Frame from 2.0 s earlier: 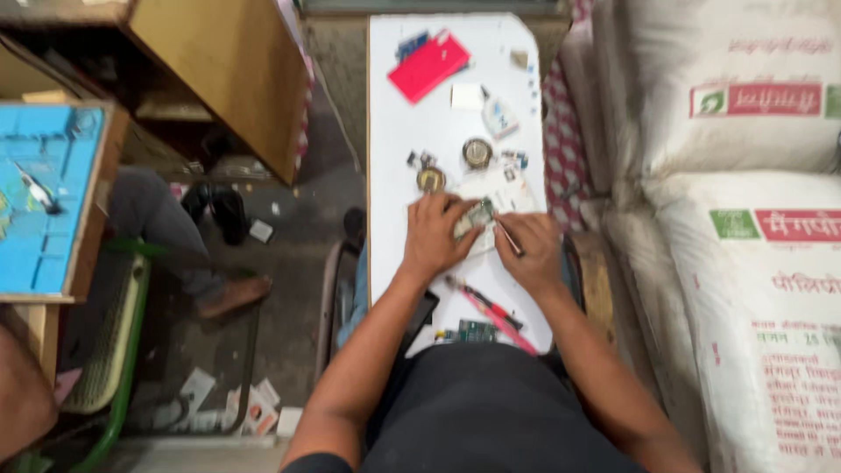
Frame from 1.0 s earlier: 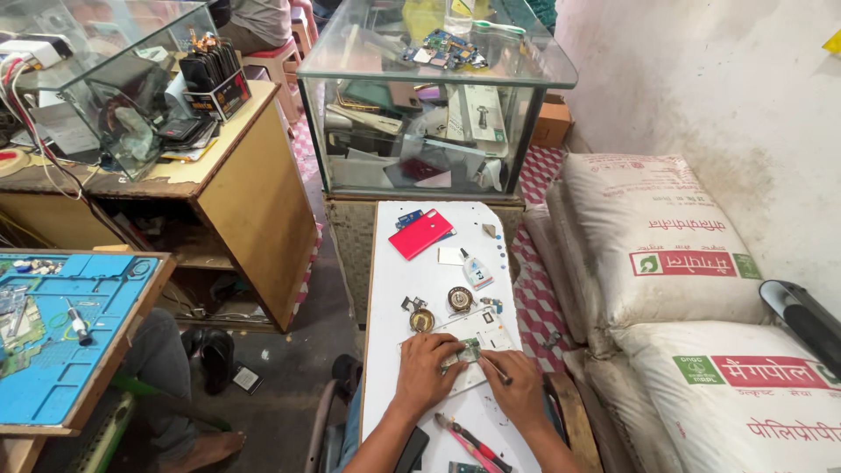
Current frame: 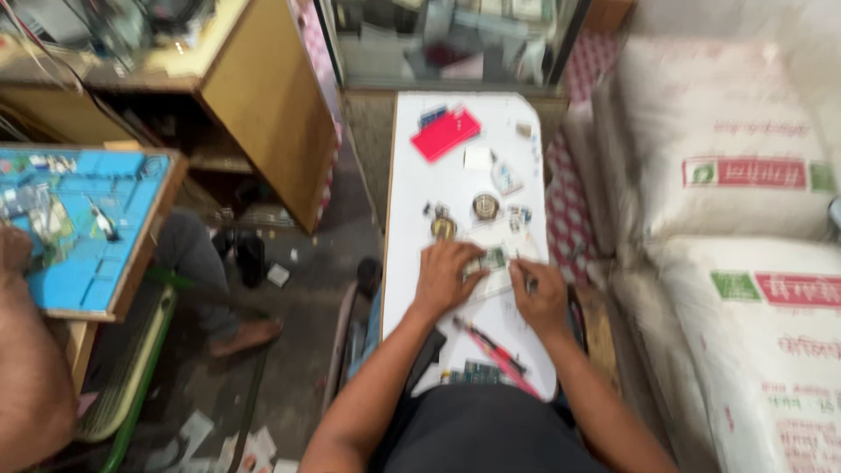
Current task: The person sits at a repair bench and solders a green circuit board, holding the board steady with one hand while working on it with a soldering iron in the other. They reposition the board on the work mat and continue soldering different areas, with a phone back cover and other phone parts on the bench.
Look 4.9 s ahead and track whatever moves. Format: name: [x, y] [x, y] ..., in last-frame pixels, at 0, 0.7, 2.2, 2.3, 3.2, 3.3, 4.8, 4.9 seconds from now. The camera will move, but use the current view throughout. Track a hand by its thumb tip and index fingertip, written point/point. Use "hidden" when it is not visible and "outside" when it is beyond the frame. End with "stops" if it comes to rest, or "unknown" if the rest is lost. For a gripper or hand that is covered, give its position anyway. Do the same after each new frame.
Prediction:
slim metal hand tool: [524, 275] [530, 287] [522, 273] [524, 274] [527, 274] [526, 273] [504, 271] [506, 271]
left hand: [492, 270]/[486, 250] [498, 274]/[492, 245] [497, 270]/[491, 235] [497, 270]/[490, 234] [488, 273]/[487, 231] [487, 272]/[488, 235] [481, 274]/[479, 223] [482, 274]/[480, 224]
right hand: [506, 256]/[511, 249] [511, 266]/[510, 261] [501, 254]/[501, 248] [505, 251]/[505, 246] [508, 250]/[505, 250] [510, 250]/[506, 251] [488, 257]/[484, 250] [489, 255]/[485, 252]

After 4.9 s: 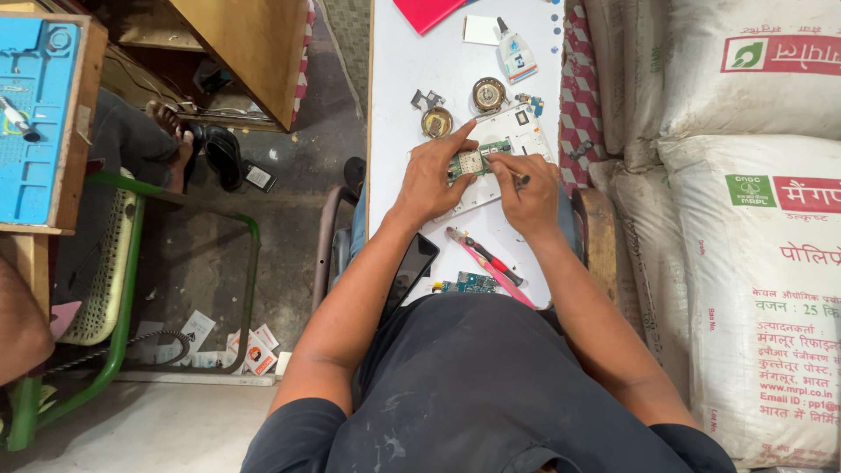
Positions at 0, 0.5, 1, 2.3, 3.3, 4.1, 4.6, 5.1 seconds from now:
green circuit board: [478, 160] [473, 162] [471, 158] [471, 161] [504, 165] [505, 159] stops
slim metal hand tool: [509, 172] [507, 179] [492, 197] [495, 184] [558, 177] [560, 176] [524, 182] [530, 179]
white tablet frame: [493, 156] [493, 156] [493, 156] [492, 168] [517, 173] stops
left hand: [479, 176]/[479, 111] [462, 185]/[459, 143] [458, 180]/[454, 137] [475, 175]/[476, 122] [481, 179]/[497, 139] [487, 176]/[492, 142] [491, 174]/[498, 143] [490, 174]/[500, 140]
right hand: [489, 152]/[484, 149] [492, 166]/[489, 151] [475, 181]/[471, 172] [478, 173]/[474, 163] [548, 172]/[545, 161] [551, 168]/[553, 149] [518, 181]/[516, 165] [524, 176]/[521, 160]

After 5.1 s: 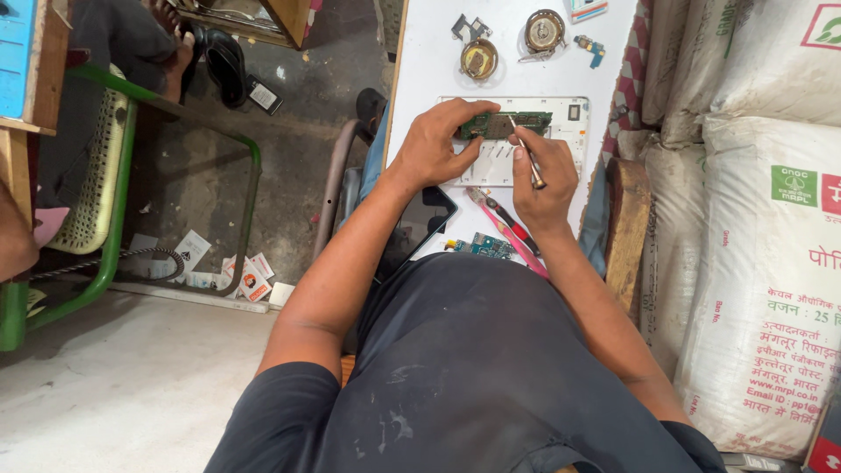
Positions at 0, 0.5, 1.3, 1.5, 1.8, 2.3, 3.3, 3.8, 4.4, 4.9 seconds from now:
slim metal hand tool: [526, 152] [518, 153] [533, 152] [527, 152] [516, 151] [515, 150] [515, 160] stops
right hand: [520, 148]/[519, 129] [513, 150]/[512, 131] [526, 146]/[526, 126] [520, 147]/[520, 128] [510, 147]/[510, 129] [510, 142]/[508, 125] [506, 151]/[506, 137] stops

